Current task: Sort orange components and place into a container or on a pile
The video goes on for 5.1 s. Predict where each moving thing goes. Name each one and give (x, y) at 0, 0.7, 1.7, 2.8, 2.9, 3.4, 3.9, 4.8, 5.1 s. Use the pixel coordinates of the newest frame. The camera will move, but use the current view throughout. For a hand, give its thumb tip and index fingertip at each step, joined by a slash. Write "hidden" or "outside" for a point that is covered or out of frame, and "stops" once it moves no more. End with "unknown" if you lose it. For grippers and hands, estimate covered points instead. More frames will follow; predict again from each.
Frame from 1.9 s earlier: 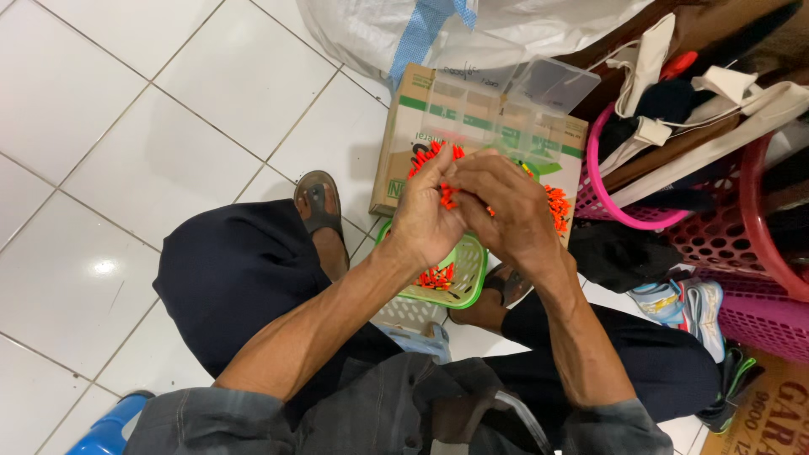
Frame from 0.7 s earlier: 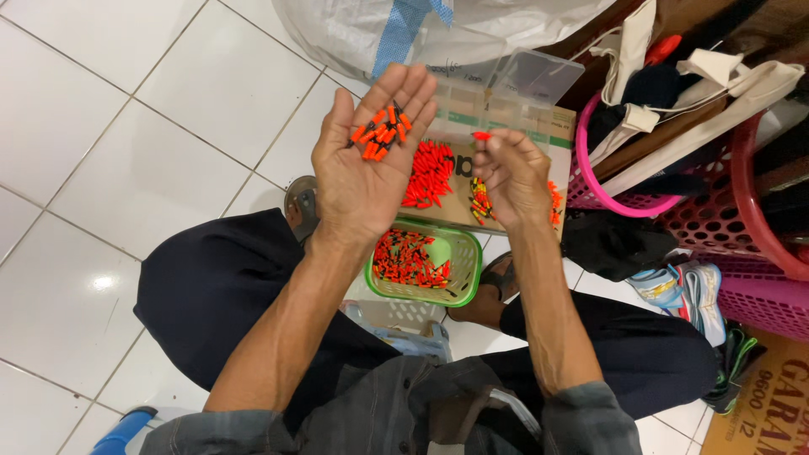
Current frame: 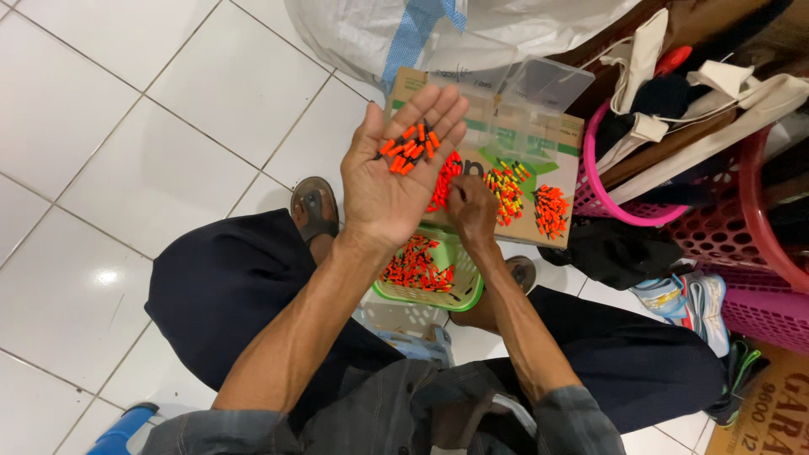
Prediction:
handful of orange and black components: (408, 148) (424, 165) (440, 197) (445, 177) (446, 176) (446, 178) (442, 177) (434, 175) (425, 172)
orange and black component: hidden hidden hidden (612, 184) (614, 183) (577, 202) hidden hidden hidden
left hand: (374, 106)/(438, 89) (396, 123)/(455, 115) (415, 138)/(470, 150) (412, 129)/(471, 132) (412, 129)/(470, 132) (411, 130)/(469, 135) (404, 129)/(466, 133) (402, 130)/(461, 135) (391, 128)/(453, 131)
right hand: (459, 187)/(451, 184) (479, 161)/(482, 159) (425, 194)/(423, 181) (615, 185)/(611, 186) (620, 184)/(617, 185) (587, 201)/(586, 201) (579, 203)/(575, 197) (463, 268)/(462, 275) (453, 288)/(449, 286)

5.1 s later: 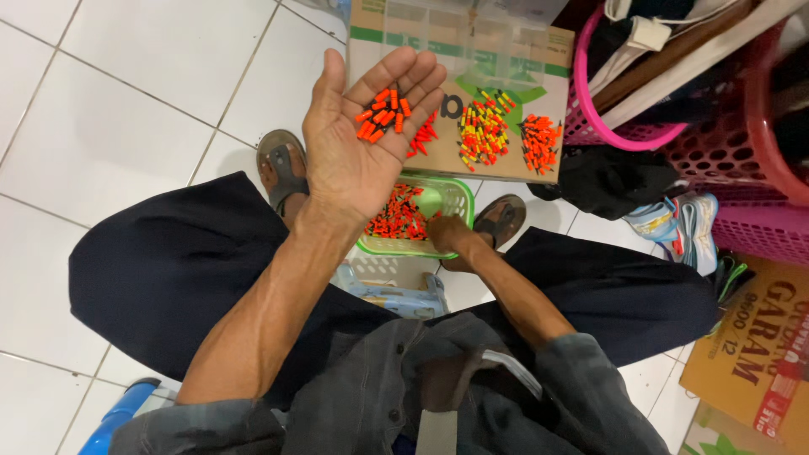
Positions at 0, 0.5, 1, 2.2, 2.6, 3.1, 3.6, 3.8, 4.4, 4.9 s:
handful of orange and black components: (383, 114) (373, 110) (376, 109) (368, 104) (366, 103) (367, 103) (374, 102) (372, 101) (372, 95) (366, 92)
left hand: (331, 57)/(412, 55) (316, 52)/(401, 48) (322, 52)/(405, 50) (313, 49)/(396, 46) (310, 47)/(393, 45) (312, 47)/(396, 42) (318, 48)/(401, 42) (317, 46)/(399, 41) (317, 41)/(399, 34) (311, 39)/(393, 29)
right hand: (441, 238)/(437, 235) (436, 232)/(417, 227) (434, 238)/(431, 238) (383, 230)/(374, 237) (392, 227)/(389, 234) (382, 237)/(369, 228) (431, 222)/(431, 228) (440, 244)/(424, 238) (443, 229)/(425, 230) (440, 230)/(412, 227)

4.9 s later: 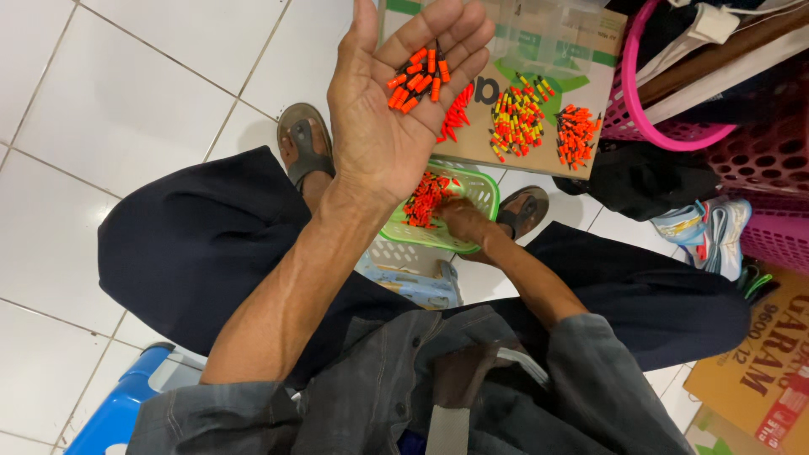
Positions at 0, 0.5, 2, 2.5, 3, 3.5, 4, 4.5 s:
handful of orange and black components: (418, 78) (411, 71) (419, 126) (425, 167) (428, 188) (430, 200) (432, 201) (438, 199)
left hand: (363, 13)/(457, 7) (352, 4)/outside (415, 70)/(458, 101) (411, 175)/(417, 187) (405, 186)/(407, 196) (423, 174)/(436, 178) (429, 175)/(438, 180) (438, 174)/(444, 180)
right hand: (460, 218)/(431, 214) (416, 204)/(423, 184) (414, 193)/(411, 175) (420, 194)/(415, 182) (423, 194)/(419, 187) (425, 203)/(425, 192) (425, 213)/(427, 188) (452, 201)/(447, 181)

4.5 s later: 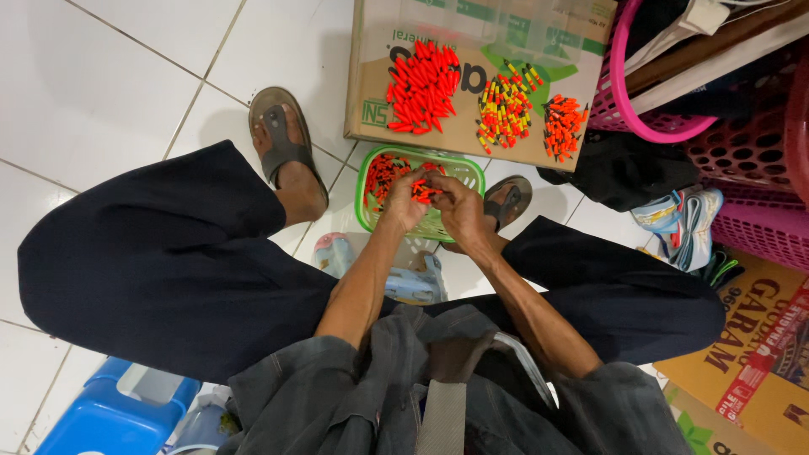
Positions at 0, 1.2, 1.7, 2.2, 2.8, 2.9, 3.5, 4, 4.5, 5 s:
handful of orange and black components: (423, 191) (436, 177) (463, 110) (440, 70) (432, 68) (434, 69) (437, 72) (445, 88) (456, 127) (457, 132)
orange and black component: hidden (479, 181) (541, 116) (629, 98) (598, 101) (597, 103) hidden hidden hidden hidden
yellow striped component: hidden hidden hidden hidden hidden hidden hidden hidden (474, 120) (501, 120)
left hand: (423, 164)/(430, 171) (435, 140)/(460, 146) (464, 52)/(507, 63) (431, 2)/(482, 3) (418, 0)/(468, 3) (420, 1)/(469, 4) (425, 9)/(475, 9) (438, 25)/(488, 26) (451, 77)/(492, 84) (456, 79)/(495, 88)
right hand: (438, 193)/(433, 172) (483, 178)/(480, 154) (555, 117)/(561, 79) (639, 98)/(660, 82) (603, 99)/(618, 87) (600, 100)/(615, 87) (602, 110)/(614, 90) (635, 67)/(652, 60) (492, 141)/(503, 111) (515, 127)/(517, 110)

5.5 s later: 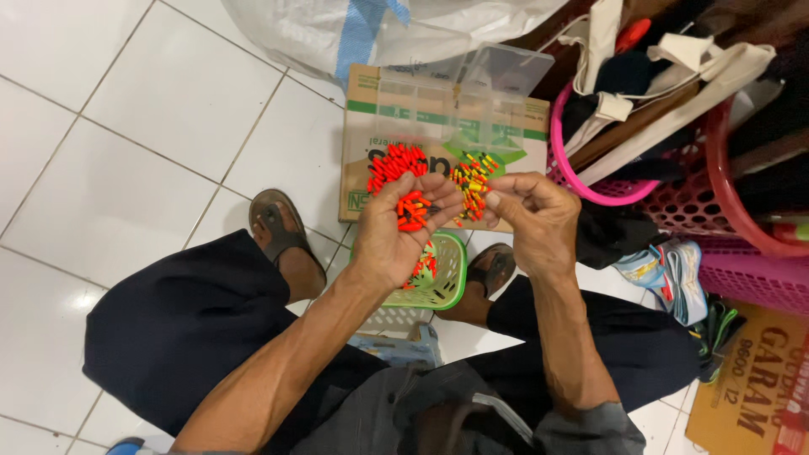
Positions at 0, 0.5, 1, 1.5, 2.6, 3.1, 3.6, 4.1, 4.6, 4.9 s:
handful of orange and black components: (413, 211) (398, 191) (398, 192) (399, 193) (427, 226) (427, 231) (426, 229) (317, 146) stops
yellow striped component: (479, 188) (513, 167) (490, 168) hidden hidden hidden hidden hidden hidden hidden
red tapered component: hidden hidden hidden hidden (432, 212) (436, 208) (442, 202) (454, 169) (419, 166) hidden
left hand: (408, 176)/(439, 178) (387, 151)/(423, 151) (386, 154)/(421, 154) (386, 155)/(422, 155) (421, 185)/(446, 195) (419, 184)/(440, 195) (417, 179)/(447, 200) (272, 96)/(334, 85) stops
right hand: (489, 195)/(496, 183) (521, 176)/(525, 171) (489, 177)/(491, 168) (483, 177)/(483, 170) (433, 220)/(429, 203) (430, 214)/(426, 214) (445, 206)/(450, 199) (460, 177)/(461, 171) (425, 173)/(422, 165) (419, 161)/(414, 157)

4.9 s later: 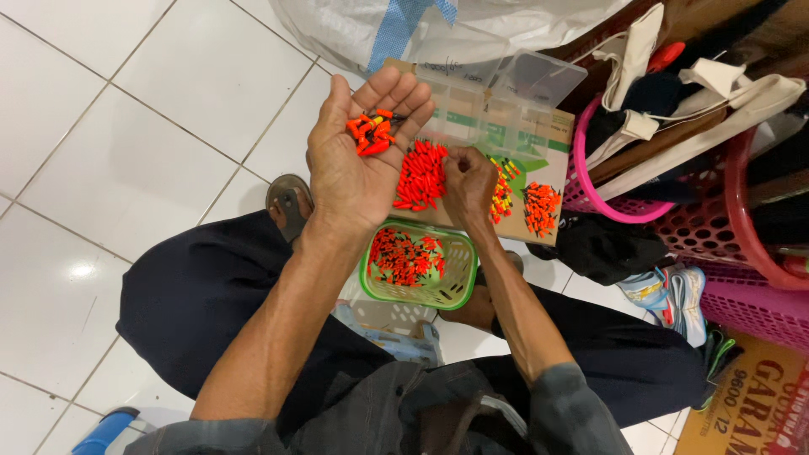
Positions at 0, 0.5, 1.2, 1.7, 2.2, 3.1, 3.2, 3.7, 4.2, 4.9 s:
handful of orange and black components: (373, 131) (377, 135) (443, 185) (453, 201) (454, 206) (453, 208) (455, 209) (445, 192) stops
orange and black component: hidden hidden hidden hidden hidden (498, 194) (500, 195) (596, 171) (563, 190) hidden
left hand: (336, 80)/(395, 74) (344, 81)/(402, 81) (426, 138)/(474, 143) (436, 155)/(482, 162) (442, 160)/(490, 167) (443, 161)/(485, 170) (444, 161)/(485, 169) (429, 144)/(474, 149) stops
right hand: (451, 159)/(446, 155) (451, 159)/(446, 158) (498, 202)/(507, 192) (489, 203)/(499, 195) (470, 208)/(478, 197) (503, 200)/(507, 191) (504, 199)/(505, 190) (596, 168)/(598, 168) (563, 185)/(565, 183) (568, 199)/(564, 188)

